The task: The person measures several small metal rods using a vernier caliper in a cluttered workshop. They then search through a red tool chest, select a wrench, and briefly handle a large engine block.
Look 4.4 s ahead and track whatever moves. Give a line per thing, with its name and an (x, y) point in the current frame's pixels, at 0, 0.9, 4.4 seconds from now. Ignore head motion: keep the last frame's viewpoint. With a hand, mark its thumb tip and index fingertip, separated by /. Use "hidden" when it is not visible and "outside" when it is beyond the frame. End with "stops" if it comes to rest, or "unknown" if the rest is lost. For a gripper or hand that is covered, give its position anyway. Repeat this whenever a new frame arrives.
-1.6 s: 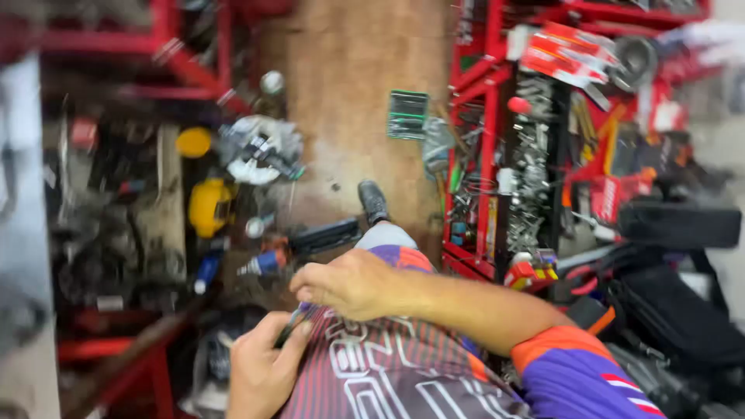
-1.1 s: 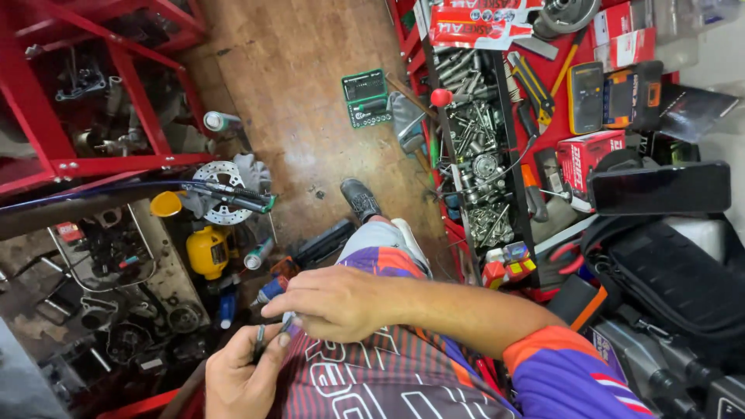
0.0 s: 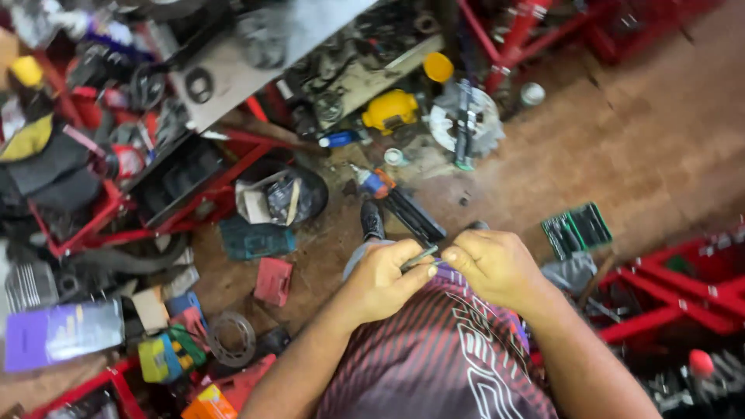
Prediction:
thin metal rods (long bolts): (419, 257) (228, 165) hidden
left hand: (432, 268)/(423, 271) (239, 178)/(241, 177) (329, 129)/(309, 131)
right hand: (449, 250)/(461, 263) (230, 158)/(234, 145) unknown

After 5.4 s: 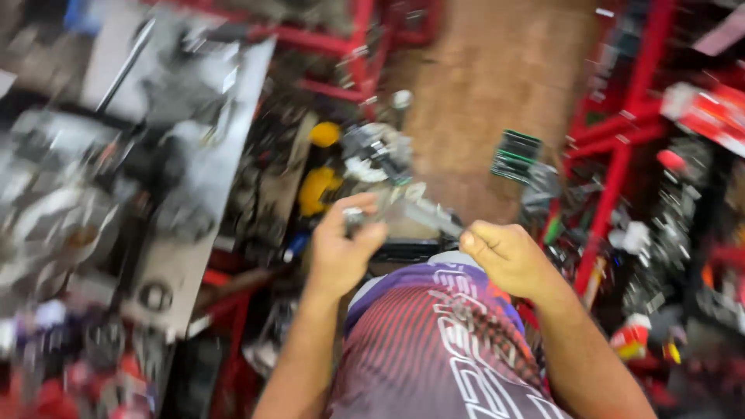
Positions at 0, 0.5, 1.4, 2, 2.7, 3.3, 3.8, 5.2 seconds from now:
thin metal rods (long bolts): (353, 219) (305, 295) (243, 329) (180, 418) hidden hidden (135, 359) (159, 373)
steel vernier caliper: (428, 214) (326, 273) (312, 266) (325, 233) (238, 277) (202, 262) (69, 337) (78, 360)
single thin metal rod: hidden hidden hidden hidden hidden hidden (146, 352) (137, 384)
left hand: (382, 228)/(375, 210) (323, 281)/(323, 294) (247, 315)/(267, 317) (179, 409)/(194, 408) (173, 374)/(183, 370) (141, 378)/(154, 375) (143, 353)/(145, 354) (151, 368)/(149, 356)
right hand: (465, 233)/(475, 257) (338, 261)/(326, 264) (353, 255)/(343, 236) (355, 234)/(359, 229) (254, 282)/(249, 266) (225, 276)/(231, 258) (125, 352)/(126, 346) (131, 385)/(130, 381)

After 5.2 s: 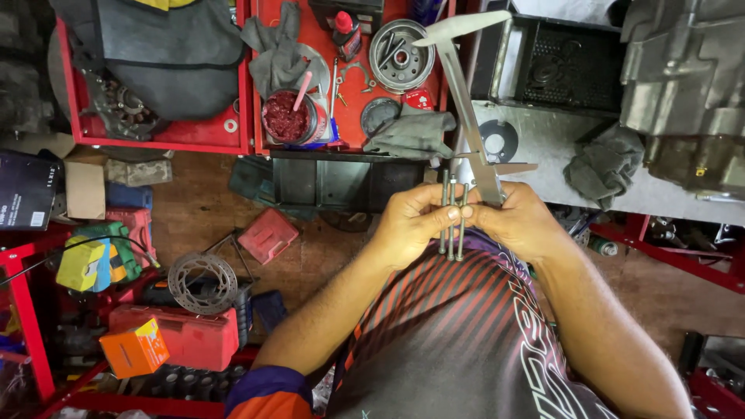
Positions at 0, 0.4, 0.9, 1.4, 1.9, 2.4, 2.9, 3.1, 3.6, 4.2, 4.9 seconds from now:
thin metal rods (long bolts): (448, 216) (447, 217) (447, 220) (425, 201) (374, 193) (373, 168) (379, 165) (378, 166) (372, 165) (377, 167) (381, 175)
steel vernier caliper: (468, 121) (466, 120) (462, 122) (458, 110) (400, 91) (420, 149) (420, 146) (418, 145) (421, 143) (426, 144) (423, 149)
left hand: (459, 211)/(461, 192) (459, 211)/(461, 192) (462, 215)/(464, 197) (431, 197)/(431, 180) (379, 190)/(372, 171) (373, 162)/(362, 142) (376, 156)/(365, 135) (372, 160)/(361, 137) (364, 159)/(356, 136) (367, 161)/(358, 139) (374, 167)/(363, 147)
right hand: (453, 210)/(456, 206) (449, 212)/(454, 207) (446, 217)/(451, 209) (457, 194)/(458, 187) (422, 145)/(434, 132) (457, 204)/(475, 177) (451, 194)/(470, 155) (451, 193)/(475, 163) (459, 190)/(495, 177) (463, 191)/(505, 182) (456, 194)/(498, 187)

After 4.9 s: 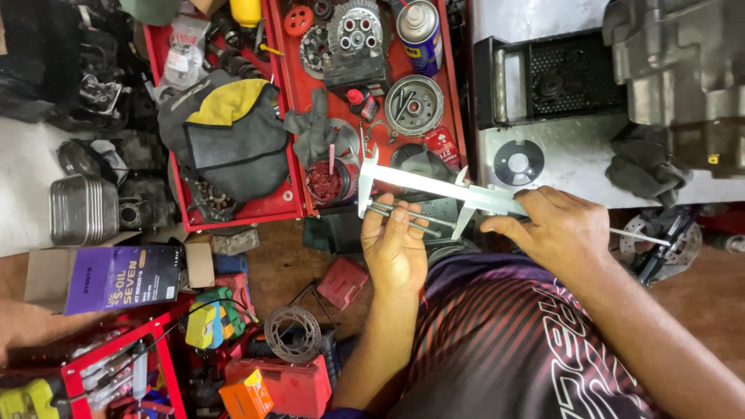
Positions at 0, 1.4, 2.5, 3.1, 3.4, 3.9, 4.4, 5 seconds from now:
right hand: (483, 224)/(526, 209) (494, 216)/(526, 201) (497, 219)/(528, 204) (495, 221)/(528, 206) (491, 221)/(523, 206) (493, 224)/(531, 208) stops

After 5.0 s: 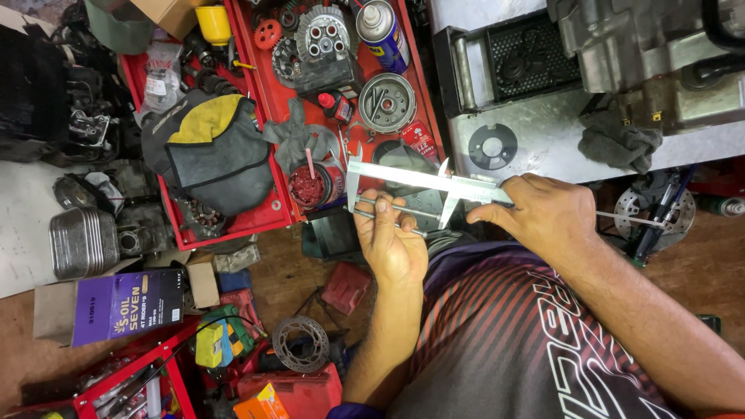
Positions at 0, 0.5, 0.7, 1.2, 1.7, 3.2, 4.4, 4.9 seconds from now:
thin metal rods (long bolts): (395, 214) (395, 211) (384, 218) (381, 209) (530, 197) outside outside outside
steel vernier caliper: (428, 182) (440, 167) (438, 149) (404, 156) hidden hidden hidden hidden
left hand: (381, 204)/(372, 193) (389, 198)/(378, 190) (383, 206)/(371, 196) (401, 211)/(393, 201) (546, 206)/(540, 204) outside outside outside
right hand: (474, 212)/(511, 194) (478, 197)/(499, 180) (474, 189)/(487, 171) (424, 185)/(429, 166) (575, 212)/(572, 208) outside outside outside

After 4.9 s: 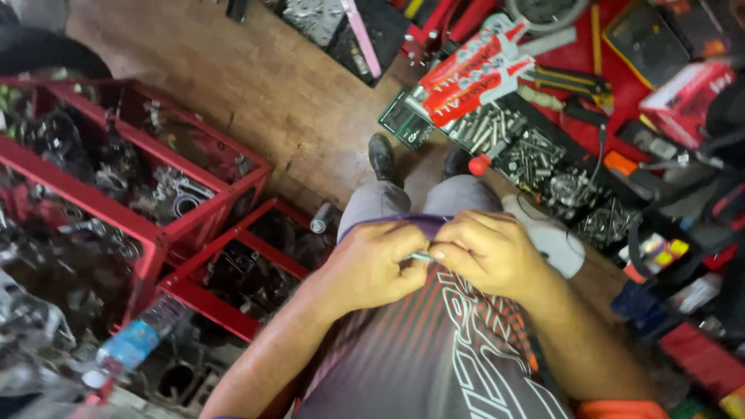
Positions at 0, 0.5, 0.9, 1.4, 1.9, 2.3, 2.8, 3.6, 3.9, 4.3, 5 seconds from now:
thin metal rods (long bolts): (419, 256) (459, 348) (496, 411) outside outside outside outside outside outside outside outside
left hand: (424, 260)/(419, 258) (471, 348)/(461, 351) (506, 412)/(497, 411) outside outside outside outside outside outside outside outside
right hand: (435, 248)/(436, 246) (473, 336)/(467, 344) (467, 380)/(474, 385) outside outside outside outside outside outside outside outside

